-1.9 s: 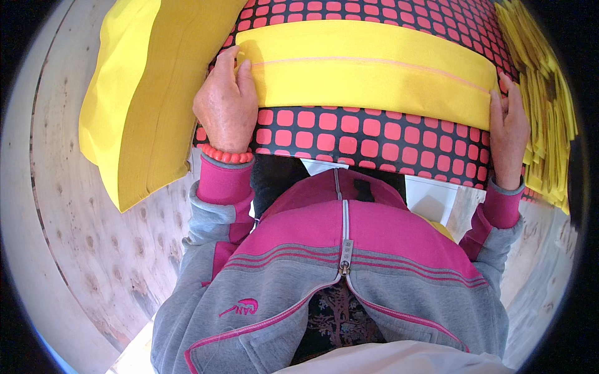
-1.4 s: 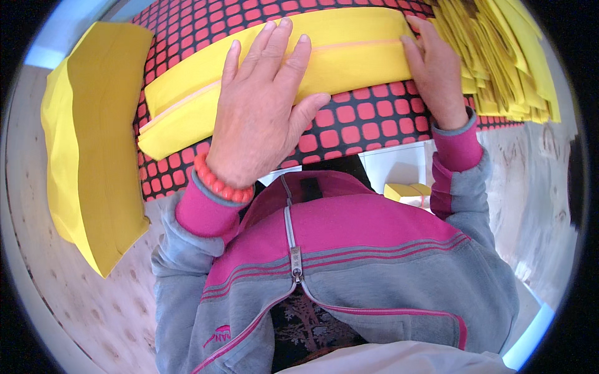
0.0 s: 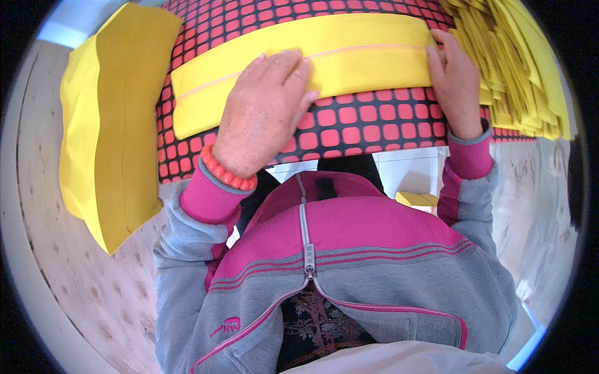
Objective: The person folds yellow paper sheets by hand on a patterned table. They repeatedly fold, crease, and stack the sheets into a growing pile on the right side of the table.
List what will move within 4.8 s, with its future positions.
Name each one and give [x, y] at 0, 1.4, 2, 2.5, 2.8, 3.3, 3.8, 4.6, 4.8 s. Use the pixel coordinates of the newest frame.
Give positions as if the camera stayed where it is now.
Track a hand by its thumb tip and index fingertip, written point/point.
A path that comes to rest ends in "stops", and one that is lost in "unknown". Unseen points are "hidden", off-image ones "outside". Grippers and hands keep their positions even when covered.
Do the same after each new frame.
folded yellow paper bundle with pink stripe: [309, 58] [326, 58] [294, 66] [292, 68] [297, 65] [307, 64] [308, 65] [303, 61] [303, 57]
left hand: [310, 97]/[309, 65] [314, 84]/[311, 44] [320, 81]/[315, 42] [244, 123]/[229, 108] [226, 115]/[216, 105] [326, 52]/[290, 17] [274, 80]/[237, 49] [225, 92]/[192, 68] [242, 80]/[214, 56]
right hand: [431, 48]/[433, 35] [400, 100]/[419, 90] [377, 55]/[380, 28] [365, 58]/[373, 26] [358, 64]/[372, 27] [359, 61]/[370, 27] [324, 67]/[328, 39] [390, 34]/[392, 10] [392, 28]/[392, 9]

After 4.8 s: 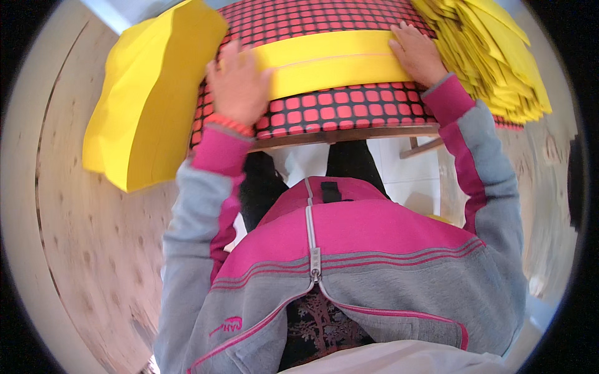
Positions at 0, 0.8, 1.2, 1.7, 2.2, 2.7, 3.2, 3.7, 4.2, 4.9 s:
folded yellow paper bundle with pink stripe: [326, 60] [323, 61] [318, 59] [327, 107] [330, 131] [315, 16] [307, 27] [293, 8] outside outside
left hand: [278, 71]/[258, 50] [255, 76]/[231, 58] [345, 165]/[359, 161] [341, 127]/[353, 118] [319, 146]/[330, 129] [290, 3]/outside [300, 24]/[298, 3] outside outside outside
right hand: [393, 42]/[393, 28] [398, 42]/[397, 26] [376, 31]/[378, 21] [391, 104]/[402, 116] [322, 64]/[304, 83] outside outside outside outside outside

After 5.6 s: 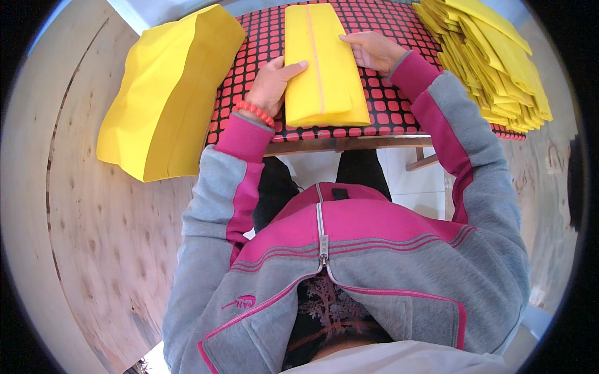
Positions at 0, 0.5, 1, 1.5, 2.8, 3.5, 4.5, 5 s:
folded yellow paper bundle with pink stripe: [321, 64] [328, 68] [328, 67] [324, 67] [331, 100] [337, 98] [333, 83] [344, 87]
left hand: [308, 60]/[311, 56] [310, 82]/[295, 58] [334, 88]/[327, 59] [344, 100]/[328, 63] [334, 75]/[330, 43] [332, 145]/[348, 110] [333, 148]/[340, 130] [355, 177]/[359, 157]
right hand: [336, 34]/[330, 40] [360, 39]/[355, 47] [336, 26]/[329, 19] [309, 51]/[290, 44] [295, 20]/[287, 12] [297, 18]/[290, 10] [392, 142]/[368, 155] [361, 144]/[349, 130]

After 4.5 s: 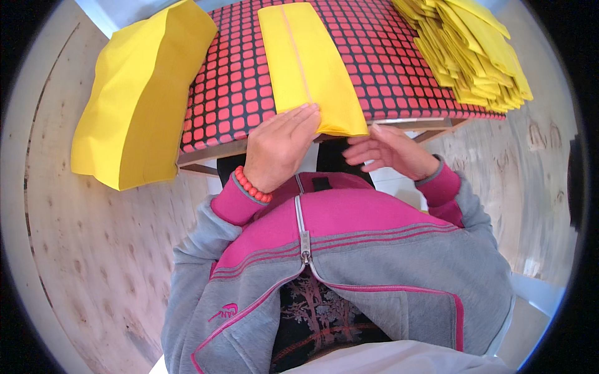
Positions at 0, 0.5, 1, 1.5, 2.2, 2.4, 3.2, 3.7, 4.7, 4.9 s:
folded yellow paper bundle with pink stripe: [307, 67] [331, 73] [368, 78] [397, 122] [483, 163] [514, 138] [487, 47] [482, 40] [425, 5] [425, 5]
left hand: [312, 134]/[317, 114] [337, 161]/[339, 140] [314, 141]/[317, 136] [329, 108]/[357, 121] [353, 118]/[356, 103] [410, 84]/[406, 61] [462, 26]/[457, 36] [455, 21]/[450, 30] [298, 66]/[309, 76] [254, 108]/[262, 114]
right hand: [371, 123]/[348, 138] [339, 128]/[326, 115] [399, 124]/[395, 106] [452, 175]/[442, 154] [483, 181]/[475, 156] [519, 158]/[513, 137] [514, 61]/[513, 63] [512, 54]/[510, 54] [387, 161]/[385, 159] [344, 166]/[344, 163]

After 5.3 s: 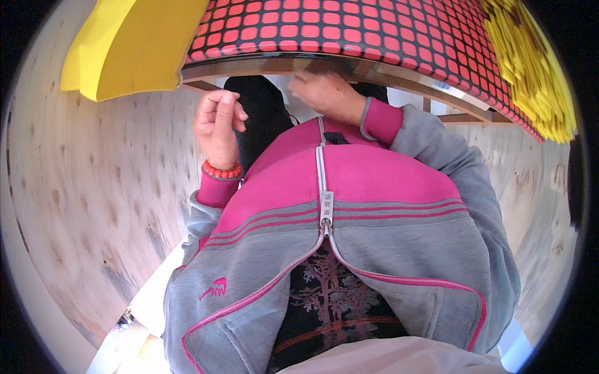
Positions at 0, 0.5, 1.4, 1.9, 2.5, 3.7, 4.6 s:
left hand: [226, 94]/[234, 95] [220, 107]/[225, 108] [71, 124]/[78, 106] [82, 89]/[97, 67] [88, 98]/[99, 75] [100, 97]/[97, 87] [97, 90]/[94, 82]
right hand: [300, 96]/[295, 88] [302, 47]/[302, 41] [281, 146]/[281, 136] [125, 64]/[103, 64] [115, 59]/[110, 56] [113, 61]/[114, 52] [115, 59]/[115, 51]

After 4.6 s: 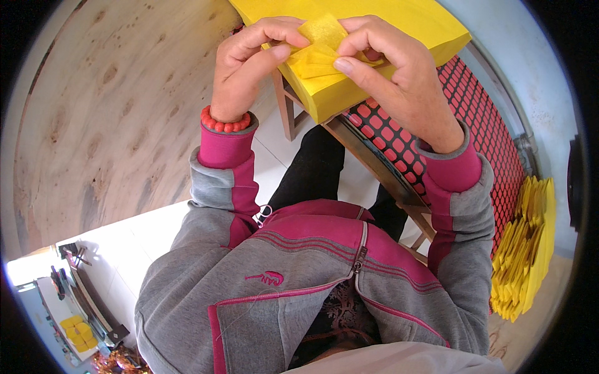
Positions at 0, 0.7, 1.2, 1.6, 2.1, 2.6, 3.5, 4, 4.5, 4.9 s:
left hand: [286, 51]/[298, 43] [285, 38]/[284, 28] [296, 52]/[298, 46] [286, 40]/[280, 28] [294, 52]/[296, 45] [287, 46]/[289, 35] [289, 48]/[292, 37] [292, 48]/[294, 43] [283, 50]/[298, 40] [284, 63]/[303, 55]

